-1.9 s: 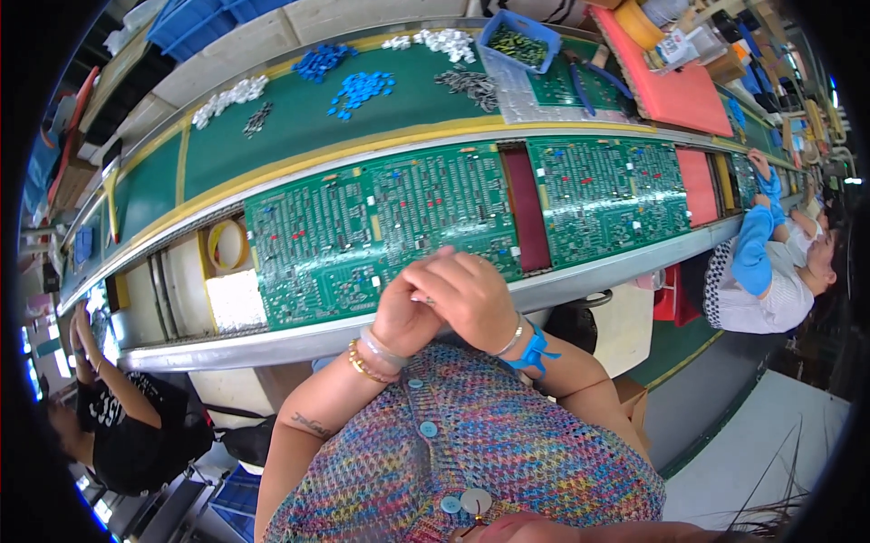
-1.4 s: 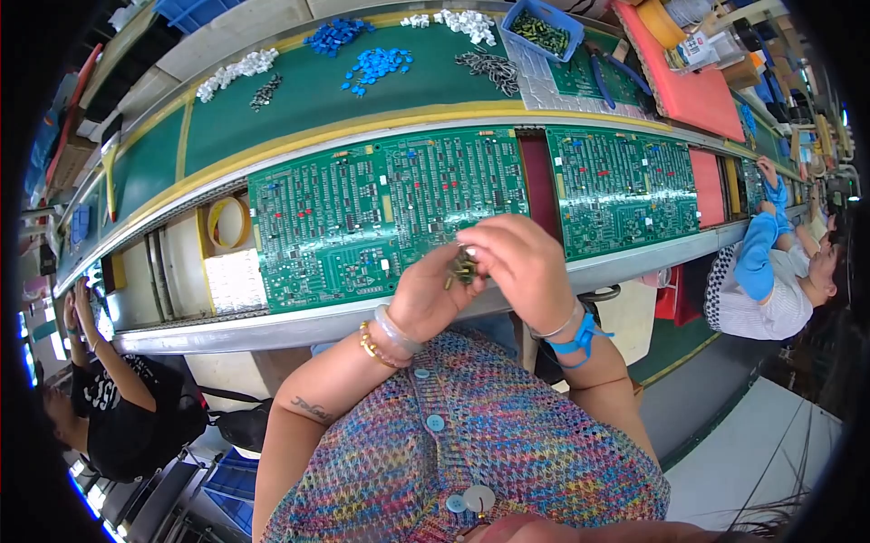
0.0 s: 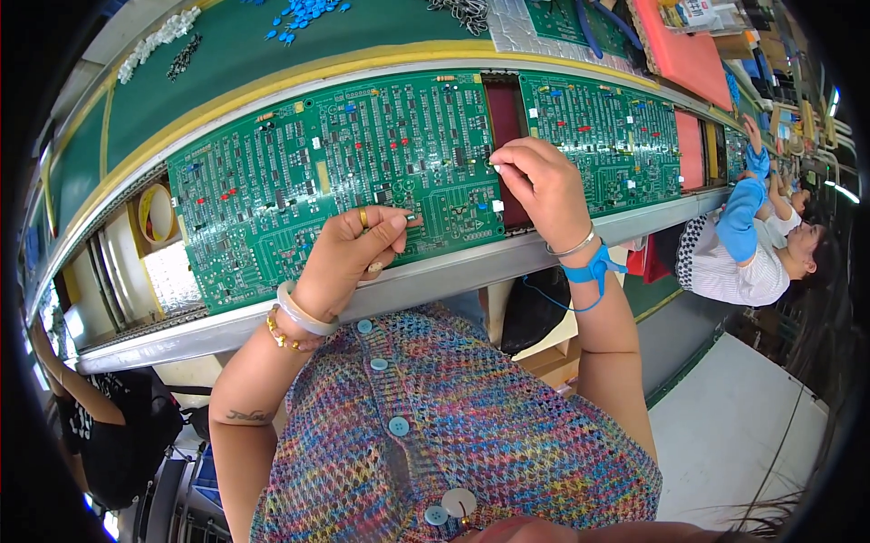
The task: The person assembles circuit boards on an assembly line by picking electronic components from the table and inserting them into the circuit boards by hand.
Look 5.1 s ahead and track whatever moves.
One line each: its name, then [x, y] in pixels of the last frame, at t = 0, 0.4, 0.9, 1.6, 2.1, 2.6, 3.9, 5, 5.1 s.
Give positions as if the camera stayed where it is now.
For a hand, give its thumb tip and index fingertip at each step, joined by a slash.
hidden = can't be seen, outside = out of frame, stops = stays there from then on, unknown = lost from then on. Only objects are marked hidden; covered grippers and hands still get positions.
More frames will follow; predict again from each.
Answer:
bunch of small green capacitors: [372, 258] hidden hidden [385, 330] [386, 328] hidden [285, 277] [276, 275] [280, 269]
left hand: [399, 216]/[414, 220] [401, 216]/[416, 221] [430, 261]/[443, 259] [401, 290]/[430, 280] [403, 288]/[430, 298] [407, 296]/[419, 307] [297, 234]/[328, 226] [272, 237]/[306, 227] [278, 232]/[308, 221]
right hand: [503, 170]/[500, 160] [498, 172]/[492, 159] [449, 271]/[452, 255] [474, 233]/[469, 224] [479, 242]/[467, 232] [415, 293]/[410, 280] [362, 108]/[357, 99] [347, 196]/[341, 187] [349, 194]/[342, 187]

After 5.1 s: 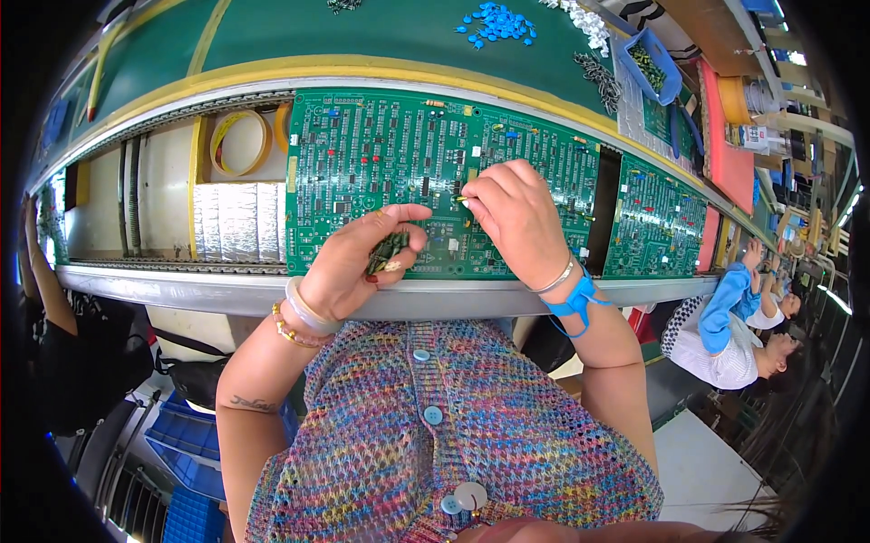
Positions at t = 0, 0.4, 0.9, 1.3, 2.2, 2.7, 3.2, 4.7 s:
bunch of small green capacitors: [386, 251] [383, 262] [387, 266] hidden hidden hidden [301, 312] hidden
green circuit board: hidden hidden hidden hidden [217, 192] [217, 192] [217, 192] [235, 178]
left hand: [399, 216]/[429, 215] [416, 229]/[434, 223] [422, 226]/[431, 232] [425, 225]/[442, 221] [385, 320]/[410, 314] [385, 305]/[405, 300] [307, 274]/[334, 263] [167, 267]/[156, 229]
right hand: [472, 204]/[472, 196] [473, 207]/[472, 198] [468, 209]/[464, 197] [441, 254]/[447, 235] [426, 262]/[420, 253] [413, 304]/[403, 286] [364, 133]/[358, 121] [324, 272]/[303, 251]

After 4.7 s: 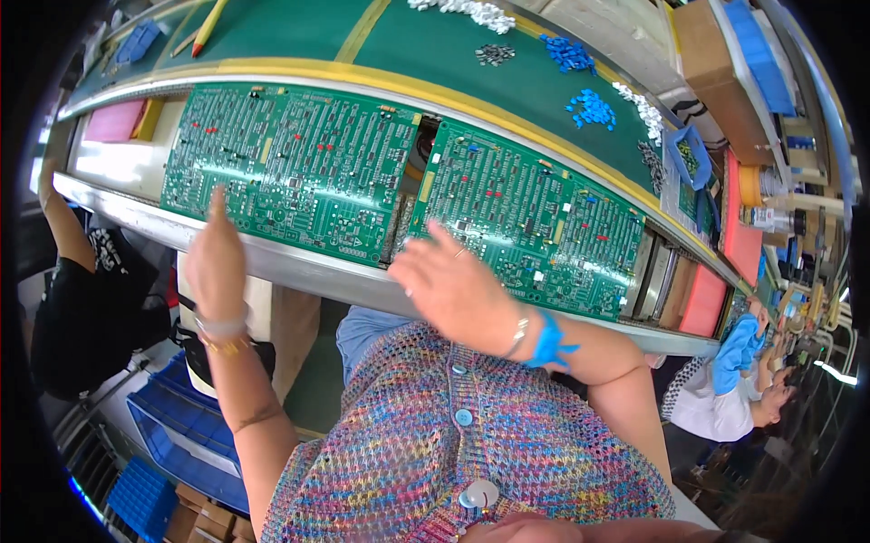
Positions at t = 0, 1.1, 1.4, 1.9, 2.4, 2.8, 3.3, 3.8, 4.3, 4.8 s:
bunch of small green capacitors: hidden [516, 306] [549, 300] [533, 317] [522, 297] [525, 290] [516, 302] [515, 323] [513, 345] [513, 348]
green circuit board: [489, 210] [674, 282] stops
green circuit board: [594, 250] [703, 297] stops
green circuit board: [336, 174] [571, 241] stops
green circuit board: [217, 152] [450, 203] stops
left hand: [234, 237]/[232, 196] [528, 275]/[550, 271] [547, 273]/[577, 270] [535, 290]/[553, 289] [541, 271]/[551, 270] [544, 263]/[548, 268] [549, 278]/[553, 276] [557, 282]/[559, 298] [534, 318]/[546, 315] [534, 321]/[545, 329]
right hand: [419, 279]/[403, 256] [571, 334]/[581, 323] [549, 329]/[557, 314] [574, 330]/[582, 319] [604, 294]/[607, 286] [607, 273]/[611, 264] [606, 273]/[611, 264] [601, 287]/[606, 275] [580, 311]/[586, 304] [578, 311]/[579, 300]

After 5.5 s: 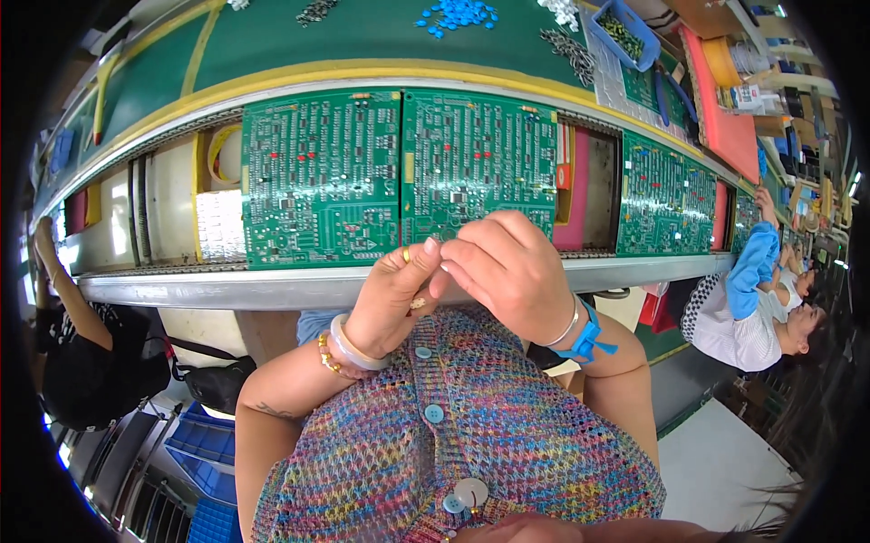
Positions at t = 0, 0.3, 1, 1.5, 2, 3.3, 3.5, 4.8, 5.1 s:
bunch of small green capacitors: [378, 267] [351, 244] [357, 236] [357, 236] [341, 240] hidden hidden hidden hidden
left hand: [425, 236]/[447, 267] [351, 199]/[391, 199] [366, 193]/[395, 202] [361, 187]/[387, 217] [333, 212]/[360, 195] [346, 285]/[376, 270] [350, 309]/[373, 291] [345, 304]/[364, 315] [309, 287]/[337, 299]
right hand: [456, 268]/[451, 251] [457, 119]/[458, 112] [444, 115]/[446, 109] [387, 208]/[380, 189] [412, 188]/[419, 184] [397, 247]/[388, 235] [387, 254]/[378, 244] [367, 265]/[354, 252] [325, 285]/[318, 275]

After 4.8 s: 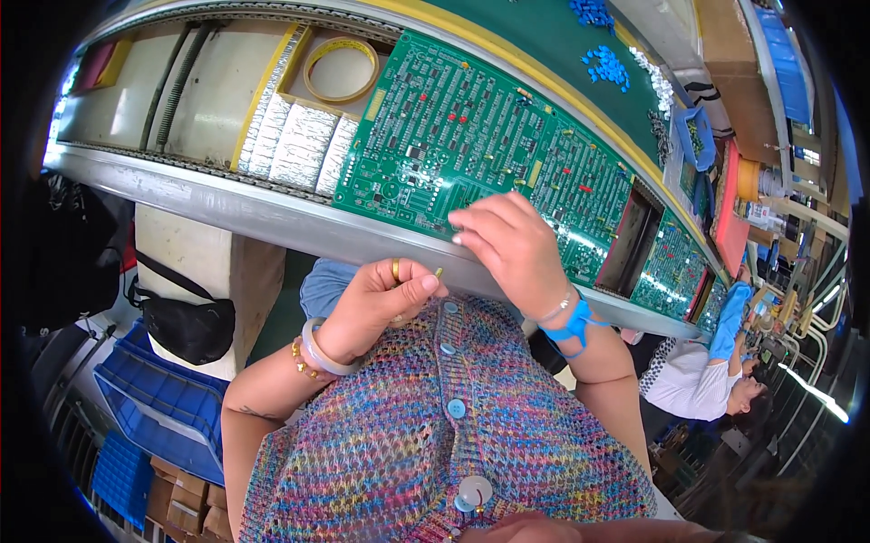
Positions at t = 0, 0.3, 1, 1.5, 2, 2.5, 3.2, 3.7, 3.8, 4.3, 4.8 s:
small white connector: hidden hidden hidden hidden hidden hidden hidden outside outside [531, 128] [541, 144]
small black component: hidden hidden hidden hidden hidden hidden hidden hidden hidden outside [558, 132]
left hand: [431, 277]/[443, 294] [410, 248]/[432, 270] [331, 232]/[346, 174] [333, 229]/[348, 175] [488, 229]/[520, 207] [588, 153]/[610, 148] outside outside outside [502, 135]/[509, 124] [512, 150]/[522, 140]
right hand: [461, 246]/[457, 229] [437, 253]/[435, 240] [434, 67]/[435, 60] [429, 69]/[427, 59] [502, 198]/[453, 182] [722, 152]/[715, 138] [522, 13]/[518, 6] [510, 6]/[514, 4] [506, 5]/[511, 4] [513, 6]/[517, 8] [563, 137]/[566, 133]

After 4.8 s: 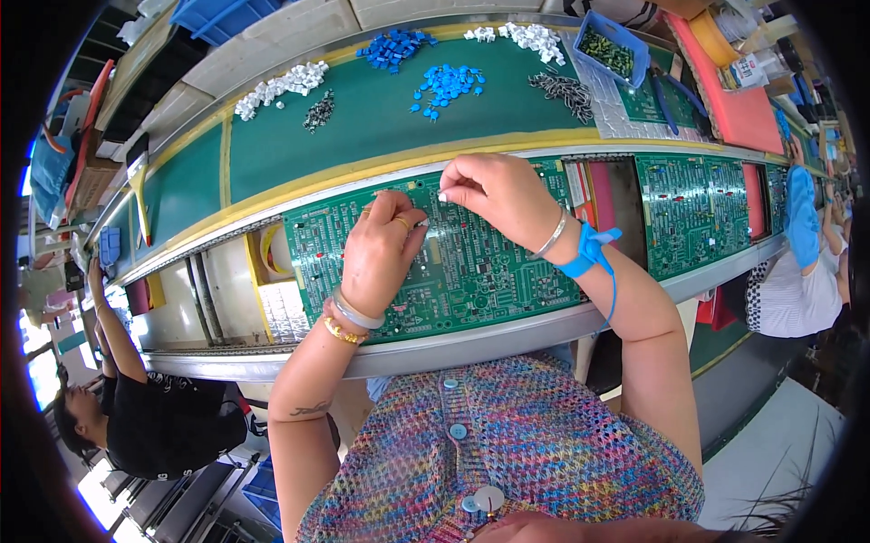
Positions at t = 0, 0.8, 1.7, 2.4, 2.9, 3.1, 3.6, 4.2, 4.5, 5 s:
small white connector: [280, 105] [280, 105] [284, 104] [297, 195] [302, 234] [306, 235] [298, 241] [305, 248] stops
small blue component: hidden hidden [398, 82] [468, 187] [453, 190] hidden hidden hidden hidden hidden
small black component: hidden hidden hidden hidden hidden hidden hidden [324, 136] [330, 133] [327, 194]
left hand: [422, 231]/[423, 218] [433, 227]/[432, 219] [286, 106]/[282, 94] [295, 199]/[296, 190] [302, 242]/[302, 228] [305, 245]/[305, 227] [300, 250]/[296, 237] [304, 255]/[299, 242] stops
right hand: [446, 193]/[452, 185] [461, 208]/[458, 200] [396, 91]/[396, 81] [480, 188]/[480, 187] [455, 184]/[454, 176] [370, 137]/[373, 134] [326, 125]/[328, 122] [329, 138]/[329, 132] [340, 132]/[332, 125] [333, 196]/[329, 187]

